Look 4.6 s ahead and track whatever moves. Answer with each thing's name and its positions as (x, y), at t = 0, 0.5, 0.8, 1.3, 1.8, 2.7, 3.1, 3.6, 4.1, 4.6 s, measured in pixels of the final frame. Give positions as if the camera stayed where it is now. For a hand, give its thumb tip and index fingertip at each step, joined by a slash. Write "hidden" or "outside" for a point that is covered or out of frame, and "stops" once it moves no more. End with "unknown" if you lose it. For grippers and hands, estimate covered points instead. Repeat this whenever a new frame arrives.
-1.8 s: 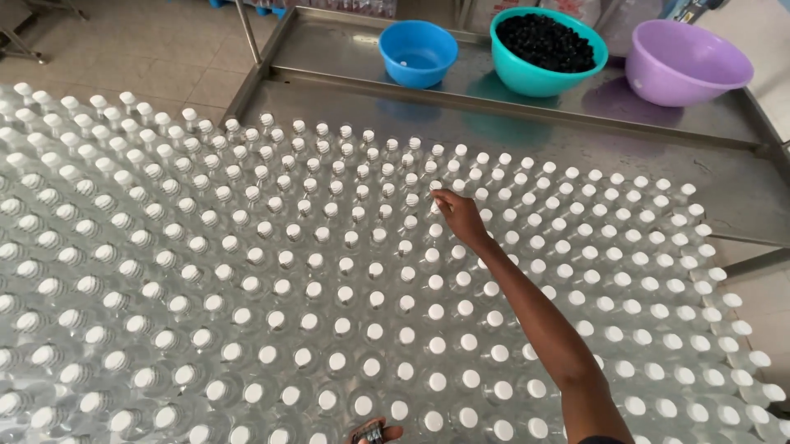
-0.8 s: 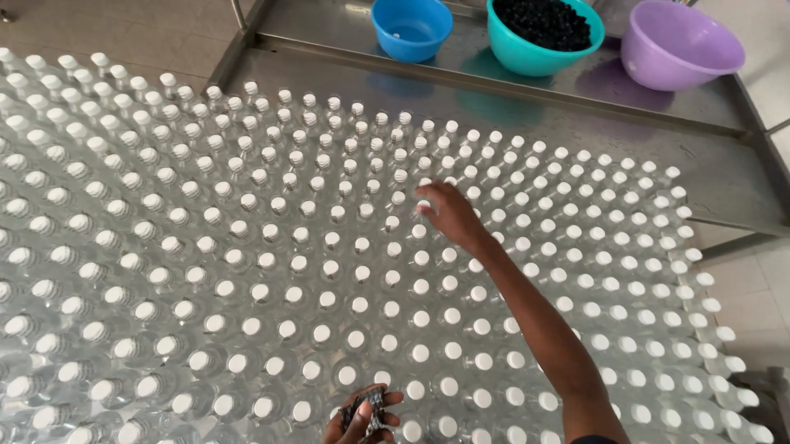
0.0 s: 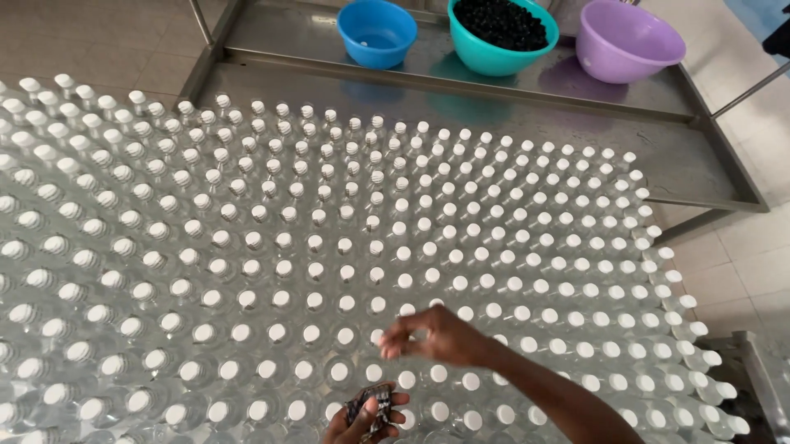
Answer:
bunch of printed plastic cap seals: (370, 407) (344, 416) (358, 411) (357, 407) (357, 407) (360, 403) (387, 406) (386, 426) (332, 411) (384, 378)
clear plastic cap seal: (384, 352) (399, 202) (396, 195) (399, 201) (396, 200) (400, 205) hidden hidden hidden hidden
clear plastic cap seal: hidden hidden hidden hidden hidden hidden hidden (415, 409) (386, 329) (399, 353)
left hand: (373, 400)/(391, 387) (344, 403)/(362, 389) (359, 403)/(375, 388) (355, 398)/(373, 385) (354, 393)/(373, 383) (359, 390)/(377, 381) (389, 398)/(408, 391) (395, 423)/(413, 412) (322, 401)/(345, 383) (392, 377)/(412, 367)
right hand: (391, 356)/(380, 347) (402, 196)/(392, 190) (395, 191)/(390, 184) (402, 196)/(394, 189) (395, 193)/(388, 191) (406, 216)/(392, 193) (409, 402)/(393, 383) (410, 412)/(403, 385) (393, 312)/(387, 298) (411, 351)/(405, 342)

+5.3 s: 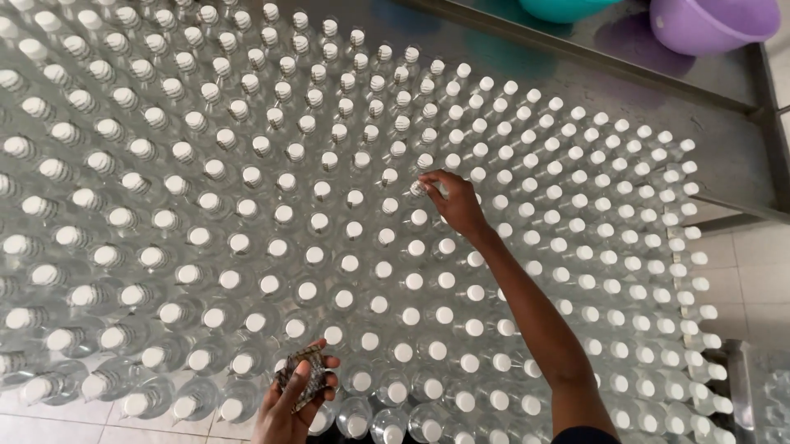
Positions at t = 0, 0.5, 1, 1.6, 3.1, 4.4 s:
bunch of printed plastic cap seals: (300, 375) (259, 355) (244, 382) (193, 440) (359, 408) (357, 414)
clear plastic cap seal: hidden hidden hidden hidden (402, 323) (423, 222)
left hand: (302, 365)/(320, 345) (253, 346)/(275, 324) (237, 373)/(257, 347) (184, 431)/(209, 395) (372, 406)/(384, 384) (366, 406)/(370, 380)
right hand: (423, 186)/(420, 178) (425, 184)/(418, 178) (420, 197)/(422, 196) (414, 200)/(418, 190) (406, 329)/(399, 317) (425, 228)/(422, 218)

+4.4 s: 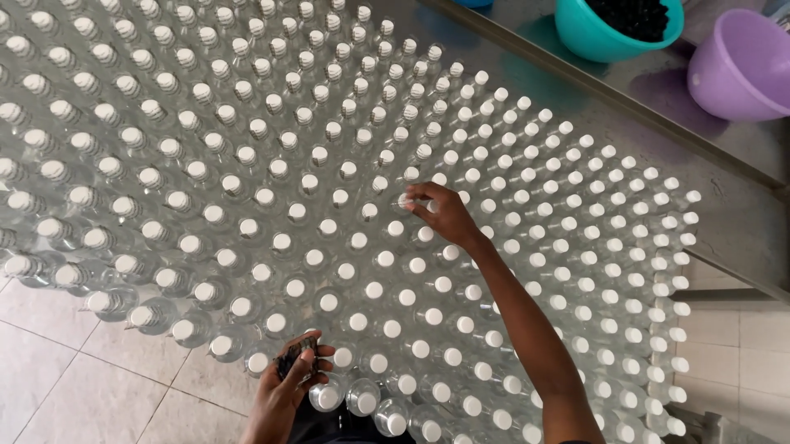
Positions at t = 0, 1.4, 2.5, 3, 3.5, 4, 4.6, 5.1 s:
bunch of printed plastic cap seals: (298, 360) (312, 358) (293, 350) (302, 376) (274, 356) (293, 358) (278, 355) (286, 356)
clear plastic cap seal: hidden hidden hidden (322, 367) (359, 294) (306, 358) (366, 287) (371, 289)
left hand: (307, 353)/(319, 334) (316, 356)/(342, 352) (296, 347)/(327, 342) (310, 376)/(335, 376) (275, 351)/(305, 340) (301, 358)/(331, 358) (282, 353)/(311, 343) (290, 353)/(319, 346)
right hand: (406, 206)/(406, 197) (364, 309)/(362, 289) (334, 332)/(336, 309) (329, 364)/(328, 348) (363, 293)/(367, 280) (318, 361)/(312, 347) (370, 291)/(367, 276) (368, 300)/(377, 281)

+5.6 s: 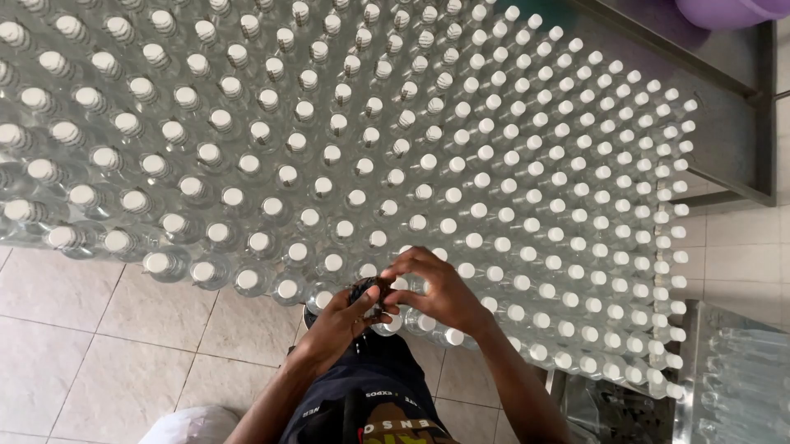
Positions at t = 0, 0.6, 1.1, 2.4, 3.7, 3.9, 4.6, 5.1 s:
bunch of printed plastic cap seals: (368, 296) (368, 311) (351, 312) (358, 318) (367, 335) (369, 342) (344, 351) (354, 356)
clear plastic cap seal: (384, 285) (400, 285) (406, 253) hidden hidden hidden hidden hidden
left hand: (374, 288)/(395, 293) (376, 306)/(396, 299) (359, 308)/(379, 297) (369, 315)/(385, 305) (375, 335)/(395, 344) (376, 342)/(397, 341) (347, 343)/(368, 334) (355, 352)/(368, 332)
right hand: (388, 300)/(383, 275) (405, 283)/(404, 272) (418, 260)/(410, 249) (410, 287)/(409, 270) (389, 335)/(392, 313) (402, 332)/(400, 322) (403, 317)/(404, 309) (400, 326)/(396, 314)

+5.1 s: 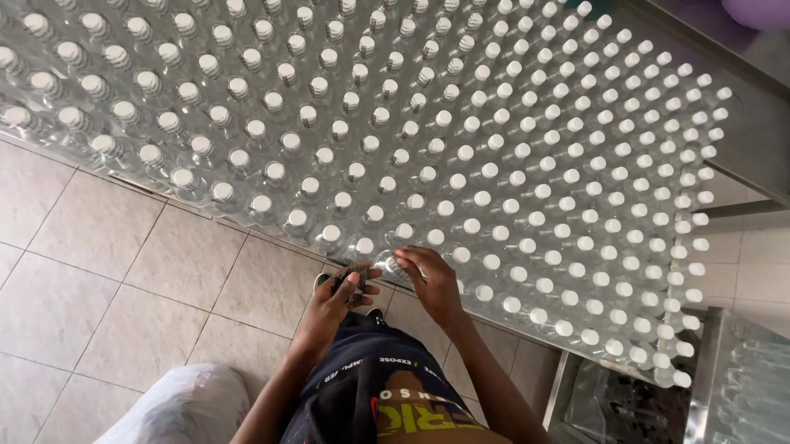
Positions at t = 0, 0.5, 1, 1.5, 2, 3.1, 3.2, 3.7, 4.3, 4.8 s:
bunch of printed plastic cap seals: (352, 281) (362, 287) (365, 283) (367, 281) (358, 291) (404, 361) (404, 362) (397, 344) (391, 306) (396, 311)
clear plastic cap seal: (394, 261) (391, 263) (389, 263) (394, 266) (395, 269) (438, 272) (439, 264) (434, 277) (428, 273) hidden
left hand: (353, 275)/(368, 263) (370, 279)/(380, 258) (373, 278)/(383, 258) (376, 281)/(384, 259) (359, 281)/(371, 269) (407, 355)/(420, 339) (406, 357)/(419, 340) (402, 338)/(416, 324) (395, 296)/(411, 290) (407, 308)/(423, 315)
right hand: (399, 261)/(396, 249) (395, 256)/(392, 245) (393, 256)/(391, 246) (402, 275)/(399, 256) (392, 280)/(387, 261) (442, 268)/(437, 256) (444, 260)/(438, 249) (439, 283)/(431, 271) (423, 286)/(420, 259) (415, 312)/(419, 292)

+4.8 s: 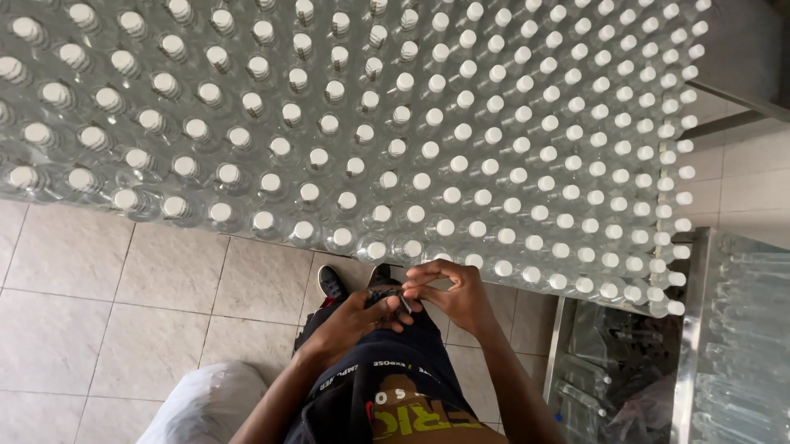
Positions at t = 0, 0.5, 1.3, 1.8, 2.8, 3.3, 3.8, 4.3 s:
bunch of printed plastic cap seals: (386, 298) (374, 282) (389, 263) (391, 257) (350, 281) (344, 289) (362, 275) (400, 251)
clear plastic cap seal: (404, 297) (416, 210) (417, 210) (419, 206) hidden hidden hidden hidden
left hand: (397, 295)/(415, 297) (382, 272)/(399, 269) (396, 253)/(412, 249) (398, 252)/(417, 253) (350, 276)/(371, 263) (348, 281)/(367, 268) (368, 267)/(387, 258) (413, 246)/(430, 250)
right hand: (406, 297)/(407, 275) (417, 211)/(412, 198) (417, 222)/(408, 199) (421, 248)/(414, 226) (430, 175)/(423, 167) (421, 187)/(418, 167) (420, 193)/(415, 171) (420, 244)/(419, 233)

